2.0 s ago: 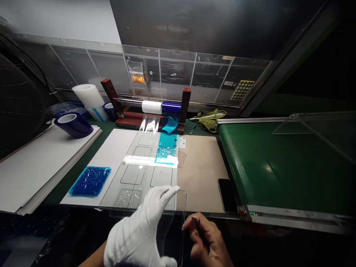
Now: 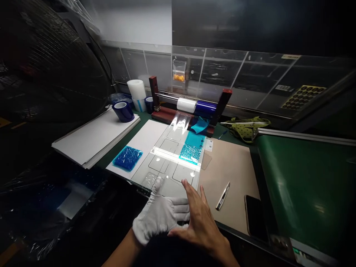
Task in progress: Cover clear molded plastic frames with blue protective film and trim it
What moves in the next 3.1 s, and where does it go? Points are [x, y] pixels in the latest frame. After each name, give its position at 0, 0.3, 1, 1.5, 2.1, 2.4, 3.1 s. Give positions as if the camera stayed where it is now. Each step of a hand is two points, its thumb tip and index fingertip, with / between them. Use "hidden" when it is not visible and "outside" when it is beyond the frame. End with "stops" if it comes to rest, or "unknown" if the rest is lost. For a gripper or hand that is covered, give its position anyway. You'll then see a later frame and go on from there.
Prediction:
clear molded plastic frame: [177, 208] [167, 196] [161, 164] stops
clear molded plastic frame: [205, 160] [205, 160] [205, 160] [203, 159] [184, 189] [194, 200] [211, 219]
left hand: [164, 181]/[192, 200] [156, 175]/[178, 189] [127, 196]/[138, 195] [128, 186]/[139, 186] [180, 208]/[173, 165] [198, 219]/[198, 173] [214, 240]/[218, 192]
right hand: [170, 233]/[186, 182] [163, 208]/[174, 174] [159, 170]/[162, 153] [190, 148]/[198, 147] [201, 173]/[197, 175] [230, 196]/[219, 189] [233, 213]/[224, 218]

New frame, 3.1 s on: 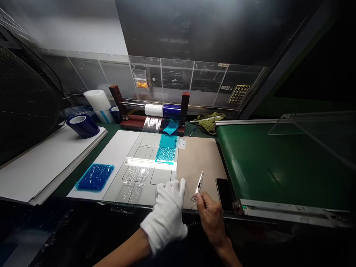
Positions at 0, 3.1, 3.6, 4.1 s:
metal craft knife: [199, 185] [217, 245] outside outside
clear molded plastic frame: [186, 210] [187, 263] outside hidden
left hand: [186, 226]/[185, 182] outside/[188, 212] outside/[202, 231] unknown
right hand: [196, 196]/[192, 203] [226, 252]/[209, 240] outside outside

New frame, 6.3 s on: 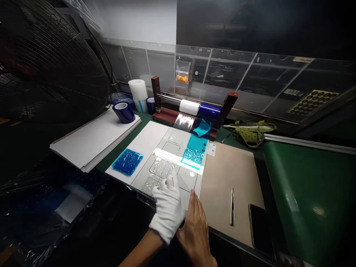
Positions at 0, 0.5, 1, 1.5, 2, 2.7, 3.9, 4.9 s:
metal craft knife: [232, 206] [232, 206] [232, 206] [232, 206] [232, 206] [232, 206] [166, 183] [190, 196]
clear molded plastic frame: [162, 169] [162, 169] [162, 169] [162, 169] [162, 169] [162, 169] [162, 169] [154, 188]
clear molded plastic frame: [182, 202] [183, 161] [170, 150] stops
blue protective film strip: [195, 149] [195, 149] [195, 149] [196, 154] [194, 156] [188, 172] [191, 166] [191, 166]
left hand: [186, 189]/[181, 181] [151, 186]/[132, 168] [142, 190]/[126, 177] [142, 188]/[127, 176] [143, 191]/[131, 182] [170, 211]/[165, 220] [141, 184]/[144, 178] [138, 193]/[145, 188]
right hand: [183, 221]/[192, 193] [175, 165]/[180, 148] [174, 160]/[175, 143] [205, 147]/[207, 150] [196, 157]/[204, 155] [202, 199]/[206, 197] [159, 178]/[157, 180] [178, 186]/[177, 189]

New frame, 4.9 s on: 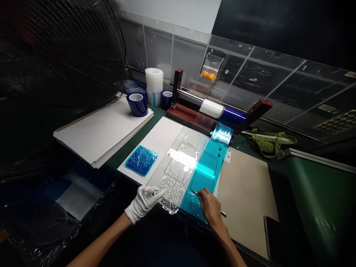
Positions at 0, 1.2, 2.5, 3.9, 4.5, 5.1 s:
metal craft knife: [209, 203] [250, 248] [208, 178] [194, 201] [196, 197] [216, 226]
clear molded plastic frame: [171, 192] [203, 181] stops
clear molded plastic frame: [182, 163] [182, 163] [181, 167] [180, 168] [177, 165] [211, 151]
clear protective film strip: [184, 162] [193, 152] [187, 151] [187, 152] [189, 144] [189, 144]
left hand: [156, 197]/[163, 192] [210, 169]/[206, 164] [172, 166]/[171, 160] [171, 184]/[172, 174] [172, 166]/[172, 166] [215, 149]/[212, 149]
right hand: [201, 194]/[198, 197] [258, 246]/[252, 243] [202, 168]/[199, 173] [193, 194]/[190, 195] [196, 191]/[196, 194] [220, 219]/[216, 221]

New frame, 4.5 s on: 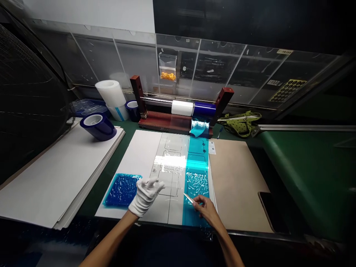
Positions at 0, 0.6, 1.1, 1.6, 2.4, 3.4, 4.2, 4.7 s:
metal craft knife: [196, 204] [225, 222] [221, 213] [217, 205] [245, 210] [212, 196] [225, 185] [200, 168]
clear molded plastic frame: [167, 178] [196, 151] [197, 162] stops
blue protective film strip: [197, 168] [197, 168] [197, 168] [198, 172] [196, 174] [197, 153] stops
left hand: [161, 184]/[161, 183] [198, 149]/[195, 149] unknown
right hand: [193, 202]/[194, 204] [223, 221]/[221, 222] unknown

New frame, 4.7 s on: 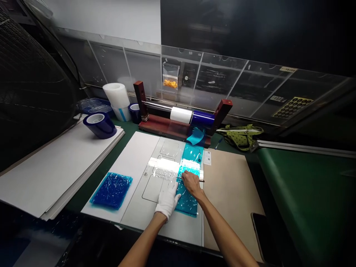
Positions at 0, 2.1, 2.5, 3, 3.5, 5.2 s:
metal craft knife: [192, 178] [196, 224] [187, 220] [185, 201] [178, 189] [234, 225]
clear molded plastic frame: [187, 197] [142, 193] [112, 190] [112, 191] [112, 187] hidden
left hand: [180, 195]/[177, 184] [129, 193]/[128, 191] [98, 186]/[100, 187] [113, 177]/[102, 169] [168, 188]/[170, 165] unknown
right hand: [184, 177]/[184, 181] [185, 214]/[186, 208] [178, 211]/[180, 208] [183, 200]/[185, 198] [179, 189]/[178, 190] outside

